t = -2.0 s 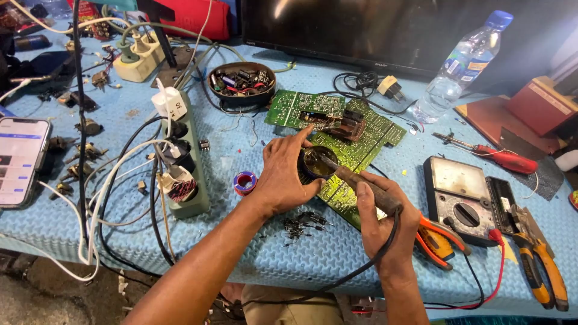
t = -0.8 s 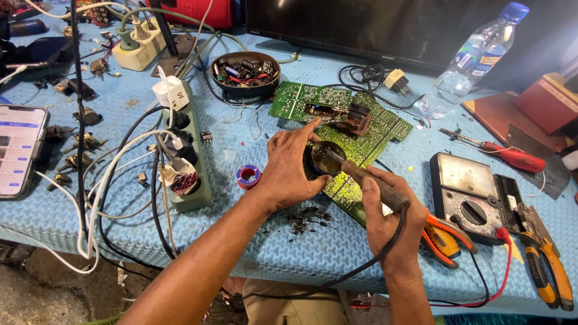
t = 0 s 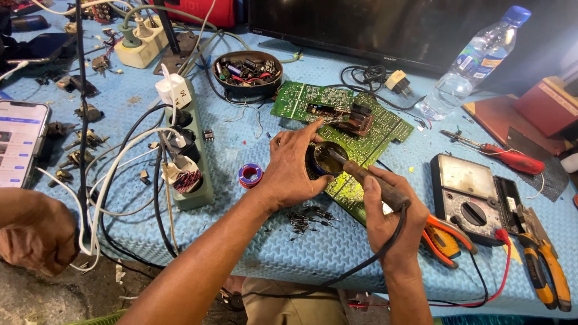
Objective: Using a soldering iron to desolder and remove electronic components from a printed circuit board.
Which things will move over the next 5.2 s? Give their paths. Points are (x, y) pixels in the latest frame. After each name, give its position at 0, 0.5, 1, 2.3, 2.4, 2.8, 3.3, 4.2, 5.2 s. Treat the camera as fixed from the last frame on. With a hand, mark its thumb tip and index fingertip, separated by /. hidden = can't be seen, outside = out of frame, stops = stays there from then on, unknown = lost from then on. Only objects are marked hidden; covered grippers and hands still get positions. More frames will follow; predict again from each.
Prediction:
right hand: (369, 177)/(371, 168) (380, 176)/(380, 168) (382, 175)/(380, 169) (380, 177)/(378, 171) (378, 177)/(376, 171) (373, 178)/(373, 170) (371, 179)/(371, 170) (375, 183)/(373, 175) (376, 181)/(374, 174)

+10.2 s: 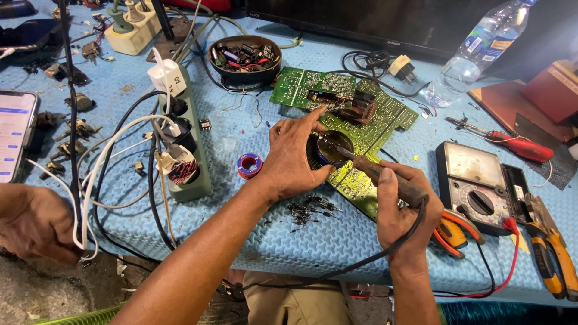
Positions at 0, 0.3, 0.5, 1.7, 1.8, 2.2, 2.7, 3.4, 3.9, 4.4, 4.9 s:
soldering iron: (379, 173) (380, 174) (379, 173) (388, 166) (395, 158) (405, 155) (403, 163) (384, 168) (383, 166) (377, 164) (379, 163)
right hand: (390, 169)/(385, 165) (389, 169)/(384, 165) (389, 168)/(384, 165) (399, 162)/(390, 158) (413, 153)/(403, 150) (424, 154)/(412, 148) (415, 165)/(407, 157) (389, 165)/(385, 160) (389, 165)/(386, 162) (379, 164)/(379, 157) (383, 164)/(382, 156)

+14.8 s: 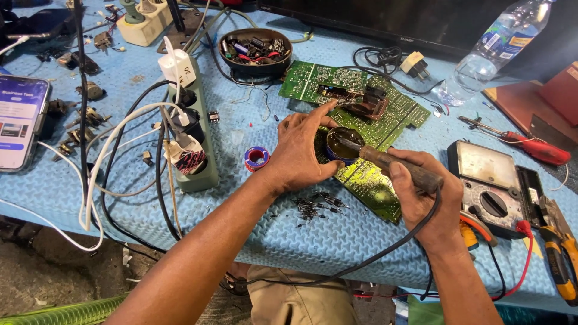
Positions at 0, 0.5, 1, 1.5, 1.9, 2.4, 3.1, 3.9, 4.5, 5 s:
right hand: (396, 164)/(395, 158) (394, 167)/(395, 160) (397, 164)/(396, 158) (396, 167)/(394, 162) (395, 166)/(395, 161) (396, 167)/(395, 161) (395, 165)/(393, 161) (408, 165)/(403, 161) stops

